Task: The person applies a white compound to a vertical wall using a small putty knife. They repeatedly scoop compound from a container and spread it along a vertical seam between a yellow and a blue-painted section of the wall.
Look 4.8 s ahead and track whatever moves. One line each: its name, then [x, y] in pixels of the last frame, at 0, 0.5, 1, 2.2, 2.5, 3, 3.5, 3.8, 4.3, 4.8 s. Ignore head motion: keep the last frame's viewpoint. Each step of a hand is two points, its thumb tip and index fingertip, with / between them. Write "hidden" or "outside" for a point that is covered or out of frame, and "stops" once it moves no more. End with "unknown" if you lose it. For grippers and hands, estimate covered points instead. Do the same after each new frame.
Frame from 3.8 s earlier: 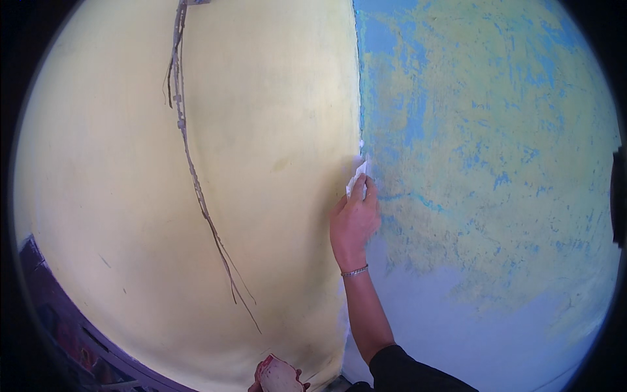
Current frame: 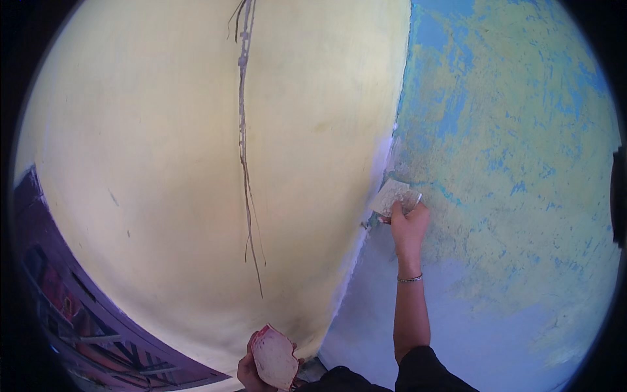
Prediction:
small flat white putty scraper: [394, 198] [385, 195] [398, 158] [379, 133] [382, 125] [384, 121] [386, 118] [392, 124] [418, 133] [387, 121]
red-edged putty container: hidden hidden [271, 357] [268, 345] [260, 347] [255, 348] [257, 347] [260, 351] stops
right hand: [394, 198]/[393, 198] [385, 195]/[382, 197] [395, 159]/[392, 156] [370, 149]/[394, 128] [371, 141]/[395, 122] [372, 136]/[383, 122] [379, 136]/[388, 124] [390, 135]/[390, 126] [417, 148]/[423, 128] [385, 138]/[394, 122]

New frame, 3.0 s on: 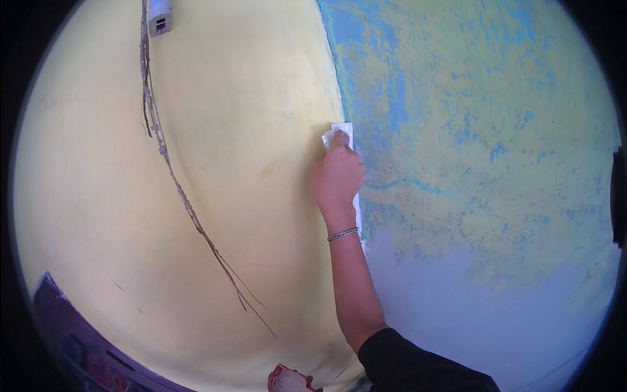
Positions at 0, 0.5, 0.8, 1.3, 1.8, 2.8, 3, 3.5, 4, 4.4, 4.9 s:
small flat white putty scraper: [338, 137] [339, 134] [346, 138] [372, 138] [341, 136] [338, 152] [347, 167] [332, 161] [337, 167] [338, 165] [332, 160]
left hand: outside/[277, 385] outside/[279, 376] outside/[283, 376] outside/[286, 381] outside/[284, 386] outside/[286, 380] outside/[282, 384] [270, 388]/[282, 377] stops
right hand: [331, 158]/[339, 139] [339, 155]/[344, 139] [348, 151]/[346, 140] [375, 155]/[376, 131] [345, 154]/[348, 135] [340, 172]/[343, 147] [347, 180]/[352, 157] [336, 175]/[345, 159] [340, 178]/[349, 161] [341, 177]/[347, 158] [336, 176]/[344, 157]

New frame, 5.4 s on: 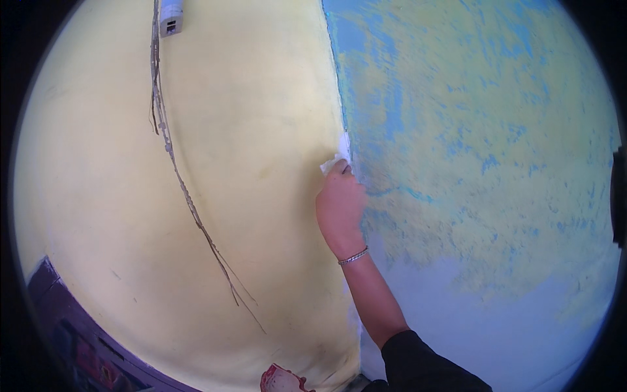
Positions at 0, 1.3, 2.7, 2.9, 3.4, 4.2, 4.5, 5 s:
small flat white putty scraper: [334, 166] [352, 172] [364, 119] [365, 118] [366, 115] [363, 112] [366, 92] [367, 115]
red-edged putty container: [283, 381] [293, 390] [320, 376] [317, 375] [317, 370] [314, 380] stops
left hand: [260, 384]/[274, 371] outside/[277, 378] [291, 375]/[309, 354] [290, 374]/[309, 353] [290, 370]/[308, 349] [286, 383]/[303, 359] [287, 380]/[304, 358] [287, 376]/[300, 354]
right hand: [335, 182]/[345, 164] [360, 182]/[354, 166] [393, 114]/[365, 118] [389, 119]/[362, 117] [392, 114]/[365, 118] [385, 104]/[368, 109] [395, 88]/[365, 92] [390, 113]/[368, 116]

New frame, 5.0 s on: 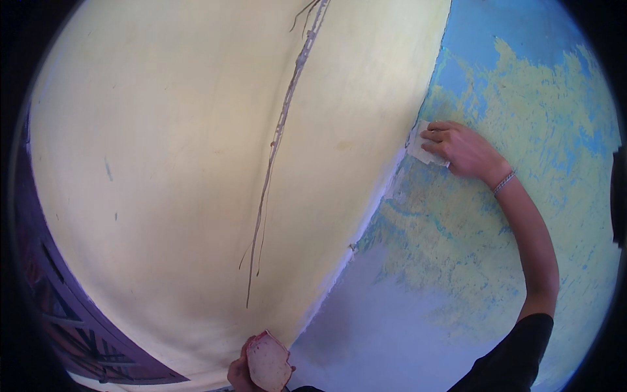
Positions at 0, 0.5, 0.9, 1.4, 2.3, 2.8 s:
small flat white putty scraper: [426, 144] [413, 144] [428, 124] [425, 147] [423, 147] [407, 151]
red-edged putty container: [267, 362] [268, 363] [261, 364] [258, 361] stops
left hand: [240, 356]/[259, 335] [240, 358]/[262, 338] [230, 360]/[254, 339] [230, 358]/[250, 336] [226, 358]/[246, 337] [224, 360]/[244, 339]
right hand: [445, 153]/[427, 145] [417, 140]/[410, 133] [435, 124]/[430, 117] [430, 144]/[430, 140] [429, 141]/[431, 140] [410, 142]/[412, 143]

